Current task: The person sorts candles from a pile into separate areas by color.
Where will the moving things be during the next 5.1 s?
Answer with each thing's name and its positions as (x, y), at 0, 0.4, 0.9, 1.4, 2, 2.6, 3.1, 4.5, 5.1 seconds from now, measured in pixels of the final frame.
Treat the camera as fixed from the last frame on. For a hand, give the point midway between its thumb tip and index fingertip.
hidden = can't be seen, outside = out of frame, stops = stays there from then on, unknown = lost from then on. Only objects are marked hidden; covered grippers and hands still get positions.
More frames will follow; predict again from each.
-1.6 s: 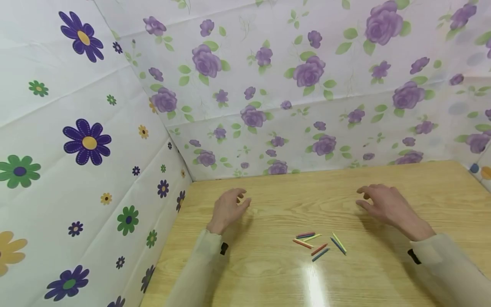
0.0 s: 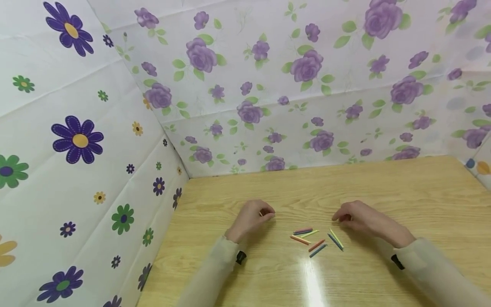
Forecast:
red candle: (300, 240) (300, 240) (300, 240) (300, 240) (300, 241) (300, 241) (300, 240) (297, 227) (296, 216)
red candle: (303, 230) (303, 230) (303, 230) (303, 230) (302, 231) (302, 231) (301, 231) (306, 221) (309, 211)
left hand: (271, 213) (278, 224) (285, 235) (288, 236) (289, 237) (288, 237) (288, 235) (284, 223) (284, 214)
right hand: (332, 221) (326, 225) (314, 226) (304, 228) (306, 229) (306, 229) (306, 228) (309, 219) (312, 211)

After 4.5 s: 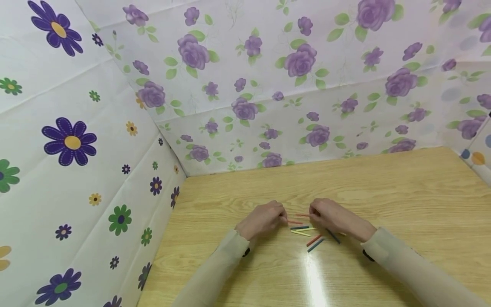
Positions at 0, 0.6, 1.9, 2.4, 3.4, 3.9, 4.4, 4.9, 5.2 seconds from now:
red candle: (295, 223) (293, 211) (289, 194) (291, 189) (298, 185) stops
red candle: (304, 216) (306, 206) (311, 193) (310, 192) (308, 189) (307, 188) (304, 188) stops
left hand: (282, 218) (281, 210) (278, 195) (280, 190) (286, 185) stops
right hand: (306, 214) (310, 206) (314, 194) (312, 192) (310, 187) (308, 187) (305, 186) stops

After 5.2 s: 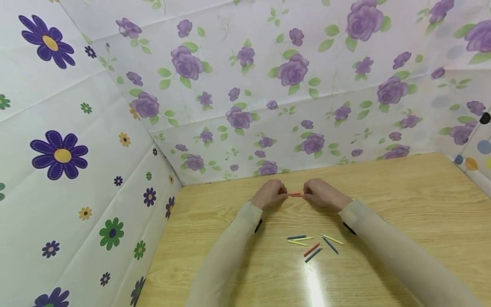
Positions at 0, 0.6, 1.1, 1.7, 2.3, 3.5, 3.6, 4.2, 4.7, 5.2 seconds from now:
left hand: (283, 194) (282, 195) (281, 196) (282, 201) (282, 207) (288, 228) (289, 230) (291, 239) (289, 242) (287, 243)
right hand: (300, 196) (301, 196) (304, 198) (306, 198) (310, 205) (312, 229) (313, 232) (312, 242) (312, 245) (312, 246)

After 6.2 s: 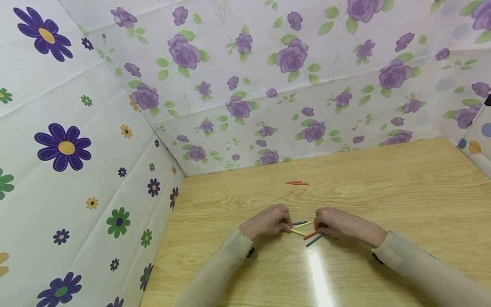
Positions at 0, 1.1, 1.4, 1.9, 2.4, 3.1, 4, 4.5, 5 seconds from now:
red candle: (311, 235) (309, 216) (309, 208) (311, 199) (312, 188) (308, 179) (303, 176) stops
yellow candle: (298, 232) (290, 220) (286, 212) (283, 204) (280, 198) (276, 194) (272, 189) (269, 187) (267, 187)
left hand: (287, 228) (278, 217) (275, 211) (272, 205) (270, 201) (267, 196) (263, 192) stops
right hand: (312, 230) (311, 215) (313, 206) (316, 198) (317, 188) (312, 180) (307, 177) stops

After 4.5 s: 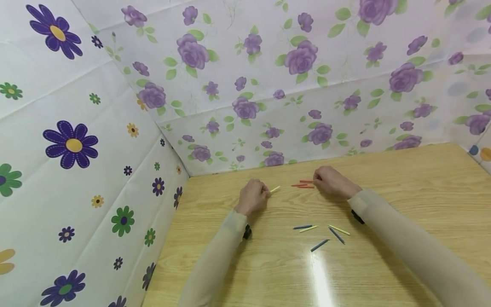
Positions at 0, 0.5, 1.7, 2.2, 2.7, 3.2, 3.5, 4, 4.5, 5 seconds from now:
red candle: (306, 188) (306, 188) (306, 188) (306, 188) (306, 188) (301, 200) (302, 199) (305, 189) stops
left hand: (266, 193) (264, 193) (263, 194) (262, 193) (265, 190) (275, 193) (275, 194) stops
right hand: (309, 182) (309, 182) (310, 183) (309, 185) (313, 185) (305, 198) (306, 200) (308, 191) stops

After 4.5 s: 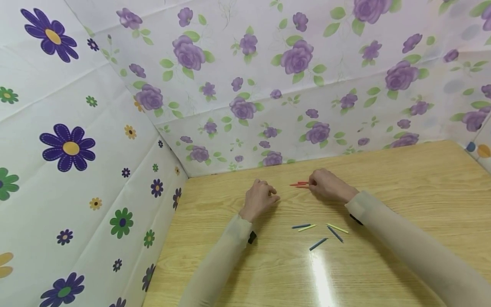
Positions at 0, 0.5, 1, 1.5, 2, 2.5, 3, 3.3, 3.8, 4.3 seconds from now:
left hand: (274, 195) (276, 196) (282, 204) (287, 214) (293, 224) (295, 228) stops
right hand: (305, 188) (306, 188) (312, 192) (321, 203) (329, 220) (335, 228) stops

